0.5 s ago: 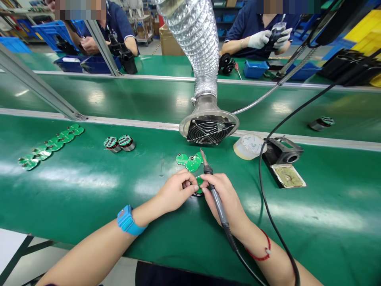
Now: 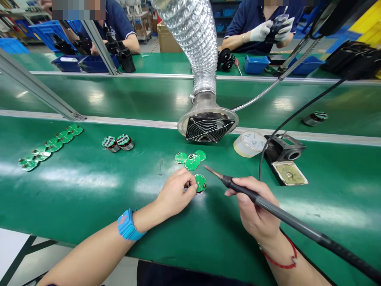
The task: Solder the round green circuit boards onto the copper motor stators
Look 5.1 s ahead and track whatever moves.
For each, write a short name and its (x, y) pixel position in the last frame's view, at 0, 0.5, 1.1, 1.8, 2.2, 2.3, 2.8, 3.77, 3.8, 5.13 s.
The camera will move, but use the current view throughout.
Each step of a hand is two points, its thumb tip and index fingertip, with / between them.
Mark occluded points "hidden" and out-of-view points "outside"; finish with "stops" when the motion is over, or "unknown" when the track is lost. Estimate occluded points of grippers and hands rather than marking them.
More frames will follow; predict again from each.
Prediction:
soldering iron: (259, 200) (259, 213) (258, 219) (224, 196) (209, 189) (211, 187) (214, 193) (256, 204) (256, 205) (259, 211)
left hand: (192, 184)/(193, 190) (193, 183)/(193, 190) (193, 184)/(192, 190) (193, 184)/(193, 189) (184, 191)/(183, 193) (183, 187)/(184, 192) (192, 187)/(193, 193) stops
right hand: (236, 192)/(230, 182) (230, 199)/(223, 200) (228, 202)/(222, 204) (211, 188)/(203, 172) (202, 191)/(194, 171) (200, 190)/(195, 169) (202, 191)/(197, 178) (233, 195)/(227, 187) (235, 198)/(228, 190) (242, 206)/(233, 198)

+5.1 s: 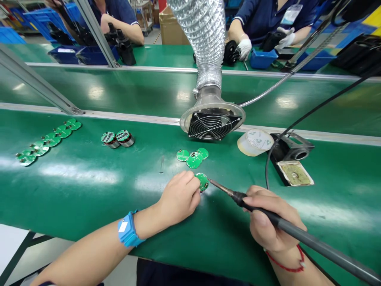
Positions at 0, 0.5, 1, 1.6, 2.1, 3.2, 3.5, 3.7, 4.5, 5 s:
soldering iron: (268, 214) (232, 191) (227, 192) (224, 190) (221, 190) (216, 192) (217, 194) (225, 189) (218, 191) (218, 193)
copper motor stator: hidden (199, 191) (201, 190) (197, 185) (198, 182) (192, 188) (200, 192) (201, 192) hidden hidden
left hand: (195, 186)/(195, 195) (193, 180)/(195, 177) (195, 182)/(198, 186) (201, 195)/(200, 176) (193, 191)/(199, 169) (190, 196)/(201, 178) (202, 191)/(206, 178) (201, 190)/(208, 177) (197, 194)/(205, 185) (196, 194)/(203, 182)
right hand: (249, 208)/(239, 200) (218, 184)/(210, 173) (210, 187)/(207, 174) (203, 194)/(205, 171) (209, 191)/(200, 175) (205, 195)/(199, 176) (215, 198)/(201, 176) (213, 189)/(208, 170) (210, 192)/(206, 180) (207, 192)/(207, 176)

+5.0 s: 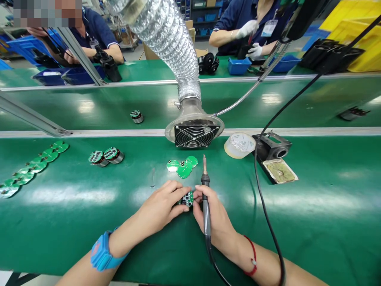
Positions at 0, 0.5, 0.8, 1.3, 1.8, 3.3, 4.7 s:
soldering iron: (206, 202) (202, 200) (203, 200) (207, 196) (204, 197) (200, 206) (214, 194)
round green circuit board: (187, 199) (183, 200) (184, 201) (187, 203) (187, 203) (189, 207) (190, 204)
left hand: (186, 206)/(192, 192) (184, 207)/(191, 194) (183, 208)/(189, 194) (185, 194)/(181, 201) (189, 193)/(182, 197) (186, 217)/(189, 201) (197, 220)/(195, 192)
right hand: (196, 202)/(194, 187) (194, 202)/(191, 195) (194, 202)/(191, 193) (194, 199)/(193, 183) (195, 197)/(190, 186) (191, 218)/(182, 199) (203, 200)/(199, 191)

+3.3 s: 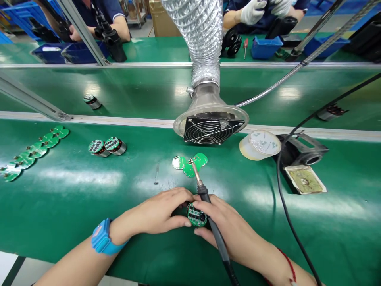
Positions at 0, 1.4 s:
soldering iron: (210, 214) (230, 206)
left hand: (192, 224)/(196, 206) (204, 229)/(204, 196)
right hand: (198, 226)/(190, 205) (214, 209)/(211, 200)

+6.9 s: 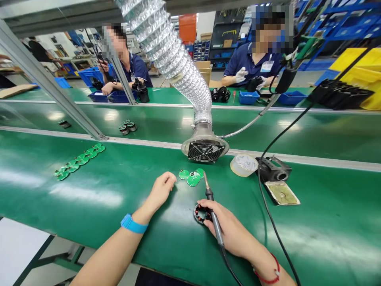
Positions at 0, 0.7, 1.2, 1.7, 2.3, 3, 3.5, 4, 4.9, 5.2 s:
soldering iron: (213, 213) (214, 212) (232, 205) (236, 212) (218, 207) (222, 207) (225, 208) (260, 219) (254, 219) (255, 218)
round green circuit board: (184, 174) (184, 174) (180, 173) (215, 199) (206, 209) stops
left hand: (179, 179)/(180, 184) (174, 173)/(173, 178) (186, 172)/(179, 173) (212, 200)/(207, 197) (198, 217)/(197, 222) (202, 209)/(204, 214) (200, 204)/(202, 209) stops
right hand: (208, 220)/(198, 206) (209, 218)/(199, 204) (217, 206)/(214, 191) (219, 211)/(220, 194) (215, 214)/(202, 198) (213, 207)/(207, 200) (217, 206)/(209, 196) (240, 210)/(229, 206) (235, 209)/(226, 212) (234, 207)/(228, 204)

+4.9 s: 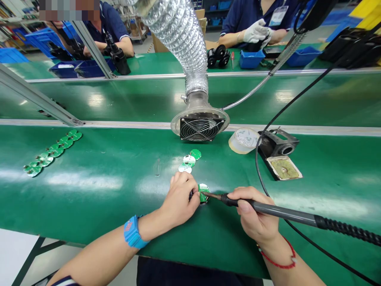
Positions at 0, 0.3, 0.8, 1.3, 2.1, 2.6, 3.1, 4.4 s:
soldering iron: (262, 207) (262, 206) (261, 213) (262, 211) (214, 198) (217, 194) (232, 200) (243, 236)
copper motor stator: (204, 201) (204, 201) (203, 201) (204, 201) (195, 196) (199, 197) stops
left hand: (194, 191)/(195, 196) (195, 191)/(195, 196) (195, 190)/(195, 196) (194, 190)/(195, 197) (184, 183)/(187, 187) (195, 190)/(197, 194) (193, 190)/(192, 193) (193, 188)/(192, 195)
right hand: (237, 198)/(226, 199) (236, 194)/(228, 191) (233, 199)/(228, 203) (235, 198)/(228, 195) (205, 195)/(195, 181) (205, 194)/(198, 183) (218, 191)/(211, 179) (220, 218)/(213, 216)

